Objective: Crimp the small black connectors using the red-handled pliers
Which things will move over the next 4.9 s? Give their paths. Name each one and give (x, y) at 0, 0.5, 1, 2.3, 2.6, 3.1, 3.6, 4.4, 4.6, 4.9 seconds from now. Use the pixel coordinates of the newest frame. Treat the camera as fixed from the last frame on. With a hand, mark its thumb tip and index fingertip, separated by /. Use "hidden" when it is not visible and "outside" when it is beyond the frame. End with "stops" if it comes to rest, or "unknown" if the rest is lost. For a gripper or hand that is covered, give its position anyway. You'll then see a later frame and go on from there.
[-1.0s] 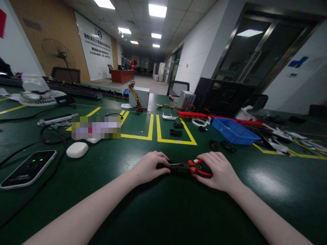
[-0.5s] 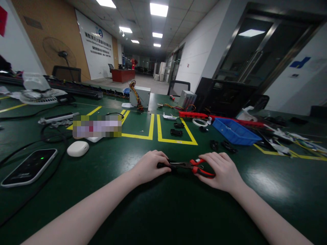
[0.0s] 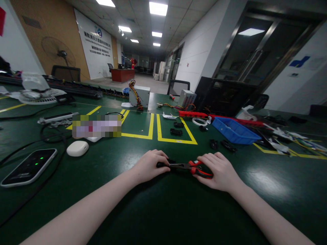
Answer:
right hand: (195, 173)/(196, 161) (195, 174)/(196, 166) (194, 175)/(195, 167) (195, 171)/(197, 158) (196, 170)/(198, 157) (196, 171)/(197, 158) (195, 173)/(197, 161) (199, 170)/(199, 155) (200, 170)/(199, 156) (197, 171)/(197, 158)

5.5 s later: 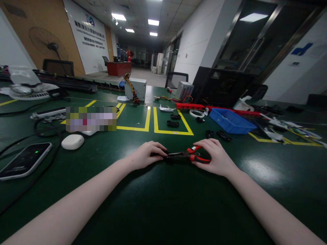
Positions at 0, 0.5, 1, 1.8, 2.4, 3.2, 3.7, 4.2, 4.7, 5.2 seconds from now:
small black connector: (163, 156) (164, 158) (163, 157) (168, 158) (172, 160) (171, 163) (171, 163) (168, 162) stops
left hand: (162, 157)/(169, 157) (161, 159)/(168, 159) (162, 159)/(168, 159) (164, 162)/(170, 160) (170, 167)/(174, 167) (170, 169)/(175, 166) (170, 168)/(173, 167) (168, 164)/(172, 162) stops
right hand: (194, 160)/(193, 146) (191, 161)/(191, 147) (192, 160)/(192, 146) (180, 163)/(176, 156) (176, 166)/(170, 165) (176, 163)/(175, 164) (173, 165)/(174, 167) (186, 157)/(185, 145) (187, 162)/(188, 153) (188, 163)/(188, 154)

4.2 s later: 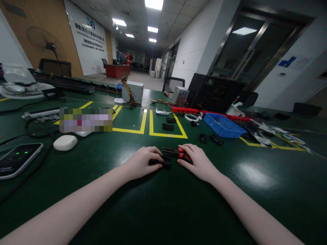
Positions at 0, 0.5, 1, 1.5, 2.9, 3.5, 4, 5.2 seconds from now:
red-handled needle-nose pliers: (180, 153) (181, 159) (181, 160) (181, 160) (183, 157) (181, 162) (181, 162) (183, 164)
right hand: (179, 160)/(179, 147) (180, 164)/(181, 155) (180, 165)/(181, 156) (180, 166)/(181, 159) (182, 162)/(182, 155) (179, 166)/(182, 158) (180, 167)/(182, 161) (181, 169)/(185, 163)

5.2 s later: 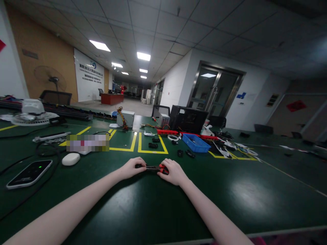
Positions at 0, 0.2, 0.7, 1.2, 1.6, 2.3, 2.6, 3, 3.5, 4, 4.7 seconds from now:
red-handled needle-nose pliers: (160, 168) (163, 166) (164, 166) (166, 167) (166, 166) (168, 165) (169, 166) (167, 168) (164, 164) (164, 166) (163, 169)
left hand: (146, 168)/(145, 169) (146, 170)/(145, 170) (146, 167)/(146, 170) (145, 172)/(147, 169) (145, 173)/(146, 171) (145, 172)/(146, 171) (145, 172)/(146, 171) (145, 172)/(147, 171) (145, 172)/(147, 170) (146, 177)/(148, 174) (146, 176)/(148, 174)
right hand: (159, 172)/(162, 168) (161, 171)/(165, 167) (163, 169)/(166, 166) (165, 170)/(168, 165) (169, 168)/(168, 164) (168, 168)/(171, 167) (171, 169)/(171, 167) (174, 170)/(170, 168) (167, 168)/(166, 164) (165, 170)/(164, 164) (160, 174)/(164, 166)

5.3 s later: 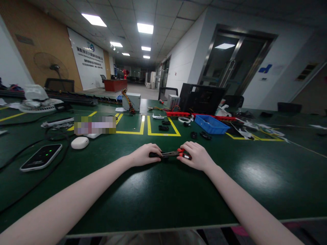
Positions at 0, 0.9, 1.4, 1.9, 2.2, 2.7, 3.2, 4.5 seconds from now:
left hand: (160, 160)/(163, 158) (160, 156)/(163, 155) (160, 156)/(165, 153) (160, 155)/(165, 153) (160, 157)/(166, 151) (160, 156)/(167, 150) (160, 155)/(166, 152) (160, 158)/(163, 154)

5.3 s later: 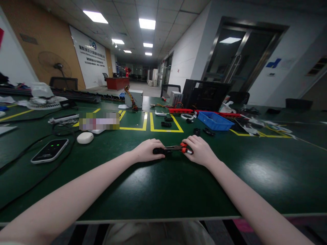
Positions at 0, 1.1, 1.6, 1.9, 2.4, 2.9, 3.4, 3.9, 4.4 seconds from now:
left hand: (164, 157)/(166, 151) (164, 156)/(166, 154) (163, 156)/(166, 154) (164, 156)/(166, 154) (164, 154)/(169, 151) stops
right hand: (185, 150)/(182, 144) (186, 150)/(183, 146) (179, 149)/(183, 148) (183, 144)/(183, 148) (183, 145)/(183, 150) (182, 145)/(183, 151) (183, 144)/(183, 148) (184, 138)/(182, 140) (182, 137)/(181, 141)

